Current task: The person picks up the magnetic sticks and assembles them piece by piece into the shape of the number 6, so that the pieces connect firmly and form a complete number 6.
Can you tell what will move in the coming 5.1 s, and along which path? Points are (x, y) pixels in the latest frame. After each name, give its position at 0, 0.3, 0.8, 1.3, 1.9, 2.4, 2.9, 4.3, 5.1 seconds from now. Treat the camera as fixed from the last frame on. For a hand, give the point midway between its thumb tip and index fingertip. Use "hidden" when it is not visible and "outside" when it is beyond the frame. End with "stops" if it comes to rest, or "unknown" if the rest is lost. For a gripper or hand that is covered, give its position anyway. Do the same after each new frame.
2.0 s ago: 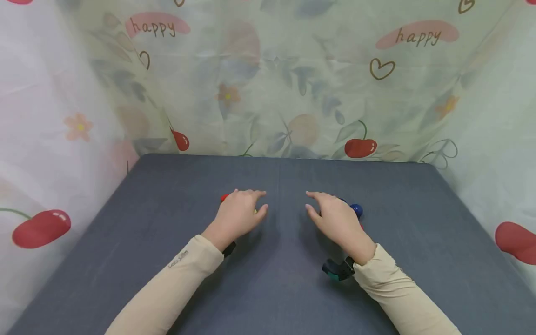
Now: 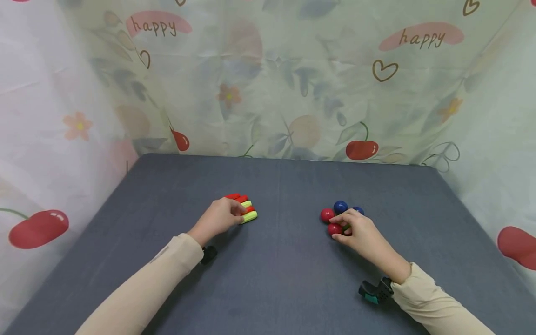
yellow-green magnetic stick: (249, 217) (249, 217) (249, 221) (253, 215) (284, 209) (284, 218) stops
red magnetic ball: (334, 230) (334, 230) (334, 230) (334, 230) (333, 230) (333, 230) (333, 230) (315, 216) (303, 217)
left hand: (246, 216) (247, 218) (248, 221) (252, 215) (281, 209) (282, 218) stops
right hand: (330, 227) (329, 228) (329, 227) (329, 227) (328, 227) (328, 227) (328, 227) (314, 214) (300, 214)

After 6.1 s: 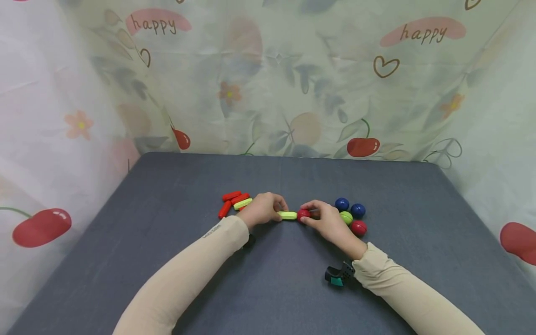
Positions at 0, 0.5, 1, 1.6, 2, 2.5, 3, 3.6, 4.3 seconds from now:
red magnetic ball: (358, 228) (358, 228) (358, 228) (358, 228) (358, 228) (358, 228) (358, 228) (359, 228) (349, 217)
right hand: (300, 212) (300, 212) (300, 212) (300, 212) (300, 211) (332, 202) (353, 219) (352, 224) (343, 214)

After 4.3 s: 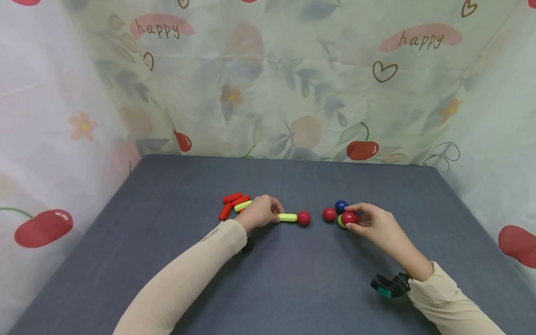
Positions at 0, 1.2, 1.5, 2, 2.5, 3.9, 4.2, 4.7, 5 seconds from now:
red magnetic ball: (349, 219) (293, 231) stops
right hand: (343, 216) (289, 228) (288, 230) (288, 230) (288, 230) (300, 210) (300, 213) stops

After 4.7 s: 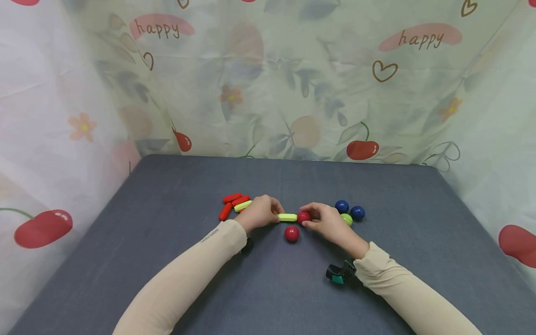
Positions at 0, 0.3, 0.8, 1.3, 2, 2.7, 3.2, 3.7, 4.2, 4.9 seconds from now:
red magnetic ball: (291, 234) (291, 234) (291, 234) (291, 234) (293, 234) (282, 215) (269, 213) stops
left hand: (281, 217) (281, 217) (282, 215) (294, 216) (297, 230) (286, 212) (272, 208) stops

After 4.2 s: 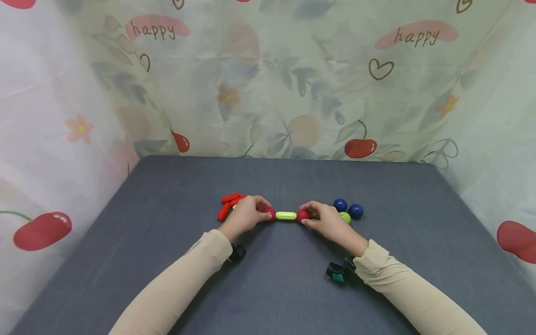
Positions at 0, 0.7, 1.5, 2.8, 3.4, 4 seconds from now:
left hand: (272, 211) (272, 211) (270, 208) (228, 205) stops

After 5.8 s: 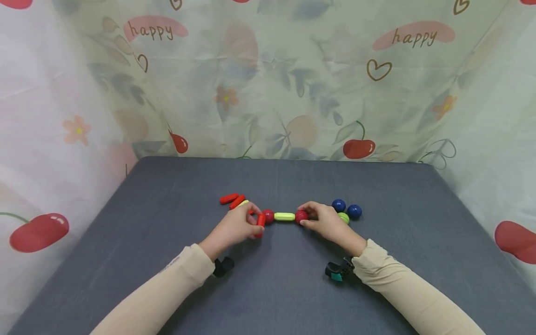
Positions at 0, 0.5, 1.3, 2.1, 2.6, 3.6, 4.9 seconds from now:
red magnetic stick: (260, 225) (264, 236) stops

